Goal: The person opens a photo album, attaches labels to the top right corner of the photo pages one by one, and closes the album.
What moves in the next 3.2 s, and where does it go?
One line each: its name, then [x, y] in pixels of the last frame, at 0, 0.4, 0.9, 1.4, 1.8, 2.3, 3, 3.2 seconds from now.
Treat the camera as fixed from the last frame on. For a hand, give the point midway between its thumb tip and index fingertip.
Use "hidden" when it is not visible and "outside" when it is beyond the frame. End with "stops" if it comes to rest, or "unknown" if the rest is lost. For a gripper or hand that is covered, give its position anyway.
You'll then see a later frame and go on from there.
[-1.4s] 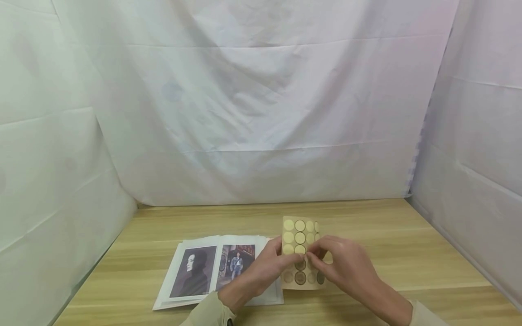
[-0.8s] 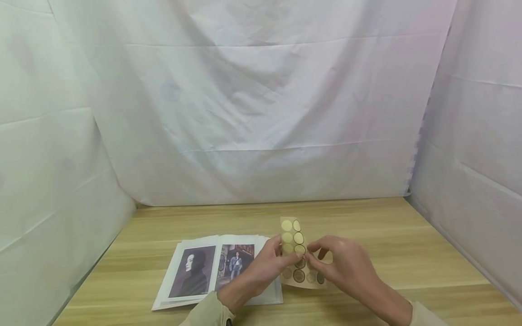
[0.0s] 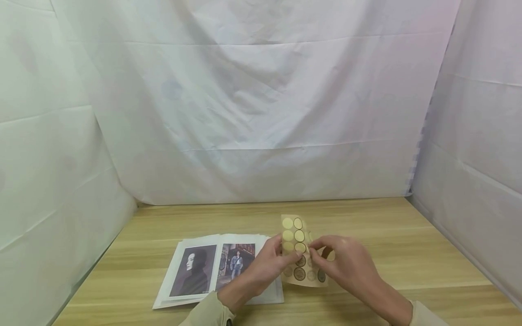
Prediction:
sheet of round stickers: [302, 252] [301, 249] [301, 248] [304, 257] [307, 263] [311, 267] stops
light tan round sticker: [309, 247] [312, 241] [315, 239] [318, 238] [317, 240] [316, 243] [312, 242] [303, 241]
left hand: [305, 247] [303, 246] [300, 245] [299, 252] [299, 254] [300, 268] [300, 264] [288, 256]
right hand: [313, 253] [316, 247] [321, 242] [325, 243] [323, 244] [321, 247] [317, 246] [307, 245]

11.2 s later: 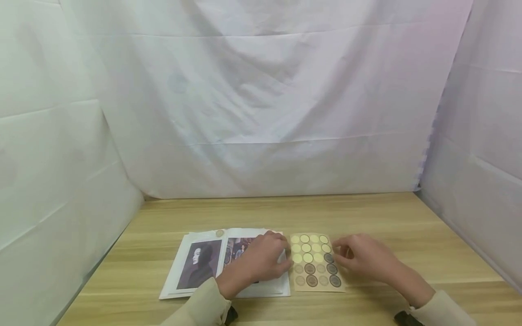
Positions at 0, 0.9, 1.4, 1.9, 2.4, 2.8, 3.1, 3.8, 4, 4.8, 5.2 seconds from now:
sheet of round stickers: [315, 261] [314, 257] [312, 250] [313, 247] [309, 247] stops
dark brown round sticker: [329, 257] [329, 257] [329, 257] [329, 257] [329, 257] [329, 257] [325, 245] [320, 246] [322, 244] [332, 237] [336, 234]
left hand: [292, 261] [296, 263] [300, 245] [303, 241] [316, 246] stops
right hand: [334, 258] [326, 257] [327, 240] [335, 233] [332, 237] [327, 251] [323, 252] [323, 252] [327, 250] [338, 239] [342, 238]

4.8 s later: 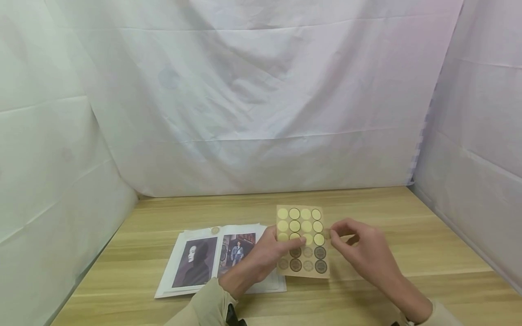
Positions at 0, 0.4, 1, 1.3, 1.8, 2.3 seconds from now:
sheet of round stickers: [302, 241] [304, 242] [311, 254] [313, 258] stops
left hand: [308, 239] [309, 240] [307, 245] [300, 240] [304, 256] [305, 254]

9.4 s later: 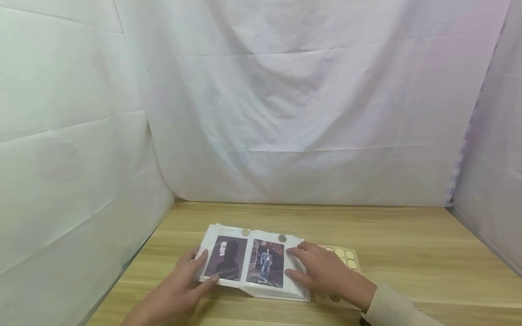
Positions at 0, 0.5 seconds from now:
left hand: [214, 264] [226, 242]

